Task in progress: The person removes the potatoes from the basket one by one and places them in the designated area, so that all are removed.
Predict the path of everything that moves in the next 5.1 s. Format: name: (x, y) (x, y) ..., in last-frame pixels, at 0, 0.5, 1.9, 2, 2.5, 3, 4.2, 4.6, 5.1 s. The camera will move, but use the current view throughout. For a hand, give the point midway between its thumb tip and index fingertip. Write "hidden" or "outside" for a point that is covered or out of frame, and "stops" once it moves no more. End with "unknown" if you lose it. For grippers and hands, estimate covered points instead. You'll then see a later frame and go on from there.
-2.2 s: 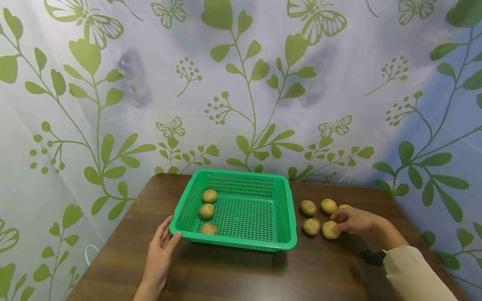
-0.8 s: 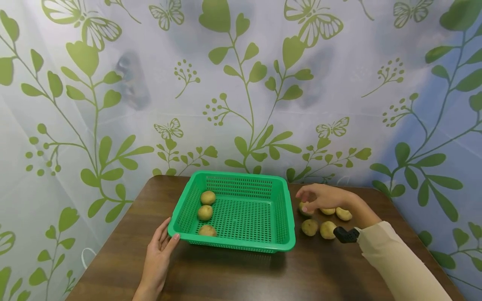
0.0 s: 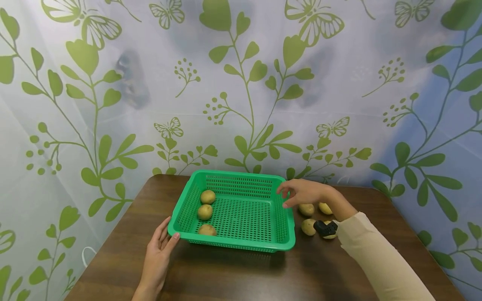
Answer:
yellow potato: (206, 231) (206, 231) (206, 231) (206, 231) (206, 231) (209, 229) (214, 225) (215, 220) (215, 215)
right hand: (282, 201) (273, 202) (219, 214) (216, 215) (209, 222) (212, 230) (215, 226) (215, 221) (215, 215)

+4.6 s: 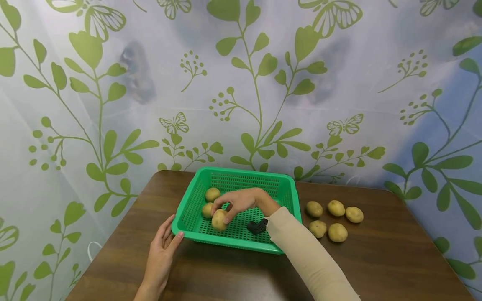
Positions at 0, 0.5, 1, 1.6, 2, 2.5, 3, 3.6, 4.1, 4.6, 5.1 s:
yellow potato: (220, 220) (220, 215) (221, 210) (234, 210) (243, 210) (258, 211) (271, 210) (289, 210) (305, 213) (320, 218) (334, 219)
right hand: (220, 221) (220, 214) (223, 210) (236, 210) (245, 210) (260, 211) (273, 210) (291, 210) (307, 212) (322, 216) (337, 219)

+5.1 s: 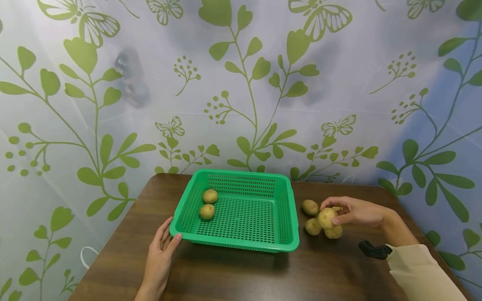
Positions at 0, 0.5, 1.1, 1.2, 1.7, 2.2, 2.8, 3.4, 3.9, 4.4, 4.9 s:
yellow potato: (328, 218) (342, 222) (358, 233) (358, 235) (356, 238) (354, 233) stops
right hand: (331, 218) (347, 222) (362, 231) (363, 232) (359, 235) (361, 229) (360, 225) (347, 219) (335, 216) (326, 215) (318, 214)

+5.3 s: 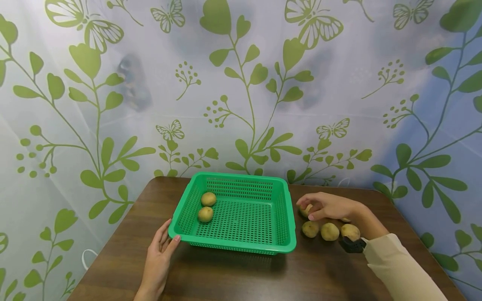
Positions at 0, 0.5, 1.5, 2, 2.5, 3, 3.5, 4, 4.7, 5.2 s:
right hand: (305, 212) (296, 208) (273, 204) (259, 204) (244, 206) (228, 207) (216, 210) (207, 213) (210, 218) (211, 223)

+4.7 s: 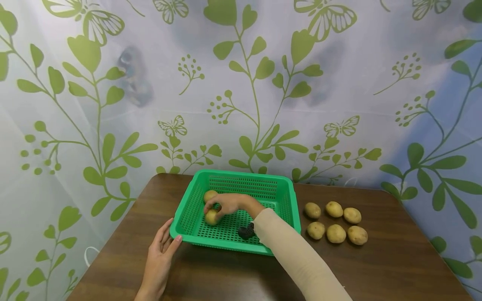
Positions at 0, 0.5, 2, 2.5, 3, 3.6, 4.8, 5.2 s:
yellow potato: (212, 217) (215, 219) (224, 209) (238, 207) (249, 207) (257, 210) (287, 211) (299, 214)
right hand: (212, 217) (213, 223) (224, 212) (237, 210) (249, 211) (257, 214) (286, 213) (298, 214)

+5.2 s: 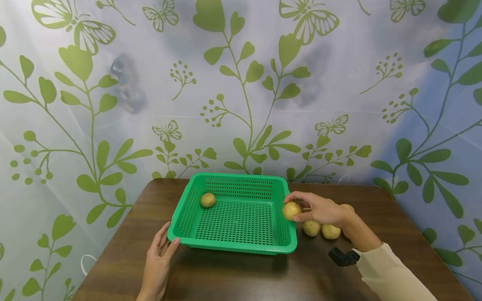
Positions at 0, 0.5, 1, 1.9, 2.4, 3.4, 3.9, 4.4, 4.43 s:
yellow potato: (292, 212) (304, 221) (314, 238) (315, 249) (315, 247) stops
right hand: (292, 212) (305, 221) (316, 236) (317, 248) (317, 246) (325, 236) (314, 225) (291, 204) (289, 203)

